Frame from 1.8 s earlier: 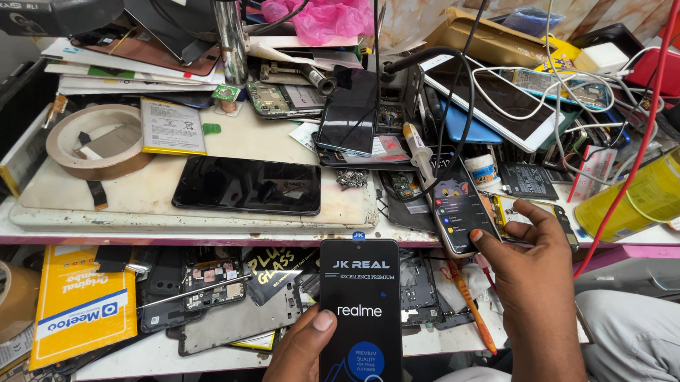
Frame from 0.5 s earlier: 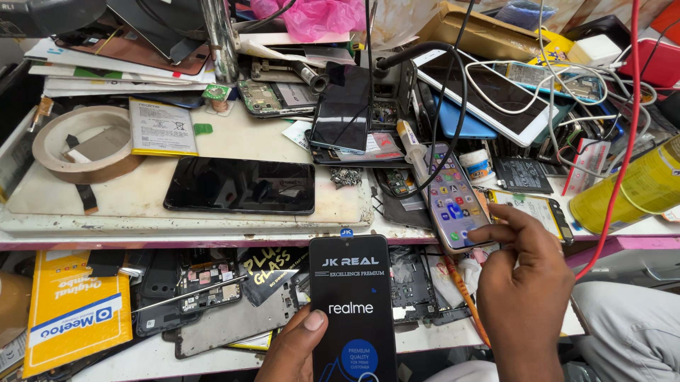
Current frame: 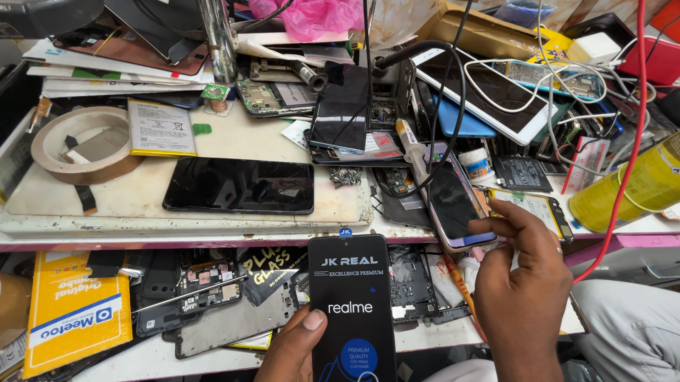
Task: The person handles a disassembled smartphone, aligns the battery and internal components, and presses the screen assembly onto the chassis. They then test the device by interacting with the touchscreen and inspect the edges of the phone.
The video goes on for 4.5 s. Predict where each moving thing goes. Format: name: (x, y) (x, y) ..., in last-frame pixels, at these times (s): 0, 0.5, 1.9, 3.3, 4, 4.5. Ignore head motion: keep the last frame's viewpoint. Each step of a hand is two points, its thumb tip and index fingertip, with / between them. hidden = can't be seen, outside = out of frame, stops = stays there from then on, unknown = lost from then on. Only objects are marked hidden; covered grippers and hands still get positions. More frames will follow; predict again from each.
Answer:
right hand: (505, 247)/(496, 204) (456, 238)/(500, 194) (435, 237)/(507, 175) (488, 257)/(506, 183) (489, 256)/(503, 188) (489, 255)/(500, 189)

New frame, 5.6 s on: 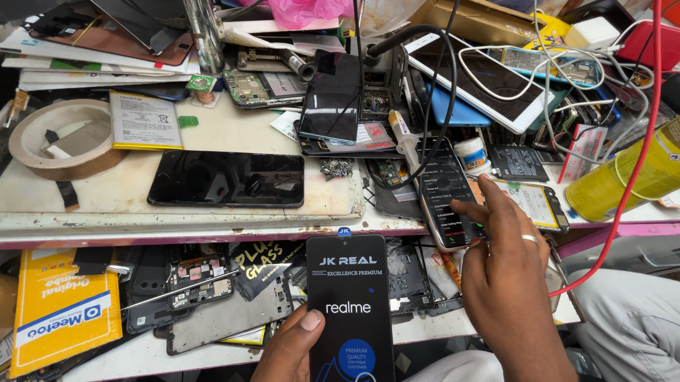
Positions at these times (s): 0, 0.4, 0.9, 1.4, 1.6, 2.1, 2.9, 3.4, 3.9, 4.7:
right hand: (483, 248)/(486, 179) (485, 249)/(486, 183) (486, 250)/(491, 176) (486, 251)/(490, 178) (487, 249)/(491, 177) (487, 250)/(487, 179) (487, 252)/(486, 182) (486, 251)/(486, 180) (488, 249)/(488, 182) (493, 244)/(501, 178)

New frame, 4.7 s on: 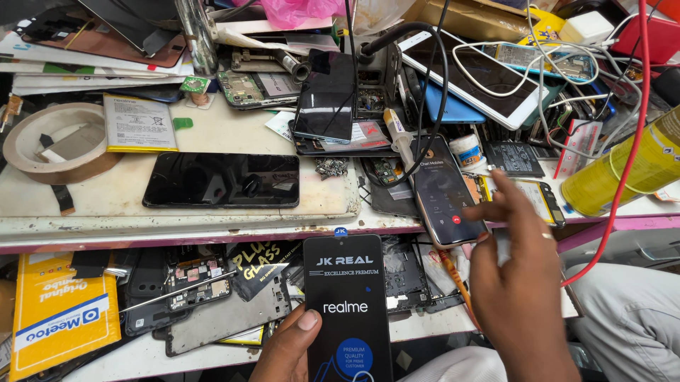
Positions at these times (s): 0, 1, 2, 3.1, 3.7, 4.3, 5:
realme smartphone with JK REAL screen film: (345, 314) (345, 316) (343, 304) (358, 323) (375, 336) (384, 340) (378, 339)
left hand: (313, 302)/(332, 292) (312, 308)/(336, 290) (309, 309)/(341, 281) (335, 325)/(361, 301) (360, 352)/(377, 320) (368, 351)/(377, 330) (366, 346)/(376, 336)
right hand: (489, 241)/(497, 174) (533, 279)/(644, 252) (400, 319)/(432, 285) (376, 321)/(402, 270) (434, 302)/(425, 275) (451, 312)/(444, 285) (438, 304)/(427, 283)

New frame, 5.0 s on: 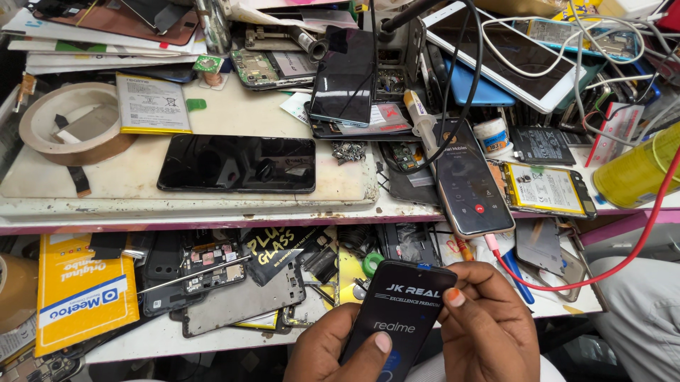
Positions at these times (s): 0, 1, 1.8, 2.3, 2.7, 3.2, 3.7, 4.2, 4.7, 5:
realme smartphone with JK REAL screen film: (394, 328) (400, 334) (396, 337) (396, 339) (396, 337) (397, 331) (391, 336) (387, 326) (365, 301) (360, 292)
left hand: (382, 335)/(391, 325) (384, 341)/(399, 321) (383, 342)/(392, 308) (383, 345)/(391, 317) (384, 344)/(392, 314) (382, 342)/(392, 315) (382, 341)/(390, 315) (374, 336)/(388, 304) (353, 325)/(368, 282) (333, 312)/(356, 278)
right hand: (459, 294)/(446, 272) (442, 300)/(451, 255) (429, 306)/(433, 263) (433, 310)/(434, 270) (427, 309)/(437, 260) (425, 307)/(431, 258) (417, 313)/(415, 267) (407, 311)/(425, 245) (402, 315)/(416, 256) (402, 314)/(409, 259)

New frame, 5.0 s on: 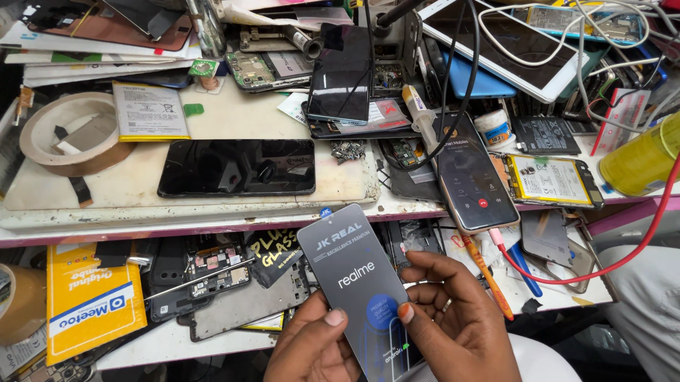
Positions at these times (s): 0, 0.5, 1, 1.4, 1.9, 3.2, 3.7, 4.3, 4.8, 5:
realme smartphone with JK REAL screen film: (361, 291) (353, 282) (351, 278) (348, 274) (344, 270) (331, 278) (308, 278) (299, 252) (278, 238) (296, 251)
left hand: (334, 311)/(357, 276) (320, 310)/(345, 277) (320, 312)/(342, 272) (325, 304)/(340, 270) (326, 297)/(337, 265) (312, 278)/(328, 266) (294, 277)/(307, 267) (277, 243)/(293, 231) (248, 229)/(269, 207) (266, 241)/(284, 212)
right hand: (404, 312)/(411, 256) (405, 311)/(412, 261) (480, 280)/(568, 205) (497, 269)/(564, 194) (492, 283)/(565, 230) (371, 287)/(371, 294) (357, 287)/(361, 296) (378, 241)/(369, 249) (412, 244)/(402, 246) (407, 262)/(397, 263)

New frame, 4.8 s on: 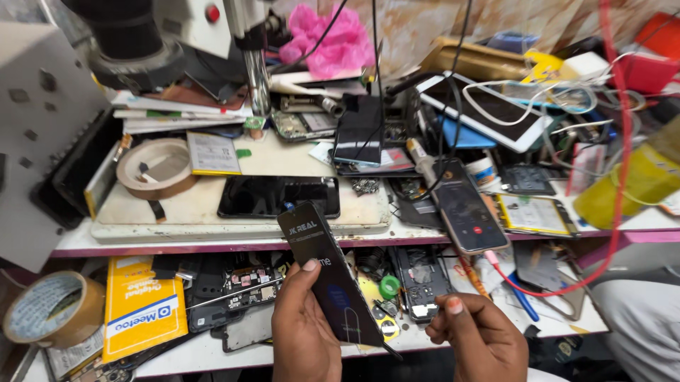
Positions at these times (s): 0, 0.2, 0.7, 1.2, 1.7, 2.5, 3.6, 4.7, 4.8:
realme smartphone with JK REAL screen film: (331, 277) (347, 292) (382, 321) (374, 331) (362, 335) (386, 362) (384, 366) (390, 369) (390, 369)
left hand: (307, 265)/(325, 248) (322, 278)/(338, 254) (369, 318)/(388, 288) (359, 325)/(381, 298) (340, 308)/(397, 315) (365, 331)/(402, 317) (362, 325)/(402, 318) (380, 333)/(407, 318) (381, 332)/(407, 318)
right hand: (455, 300)/(444, 301) (448, 318)/(437, 318) (449, 357)/(450, 349) (426, 369)/(429, 354) (441, 376)/(436, 359) (407, 374)/(405, 348) (395, 371)/(402, 331) (410, 371)/(417, 330) (410, 371)/(417, 331)

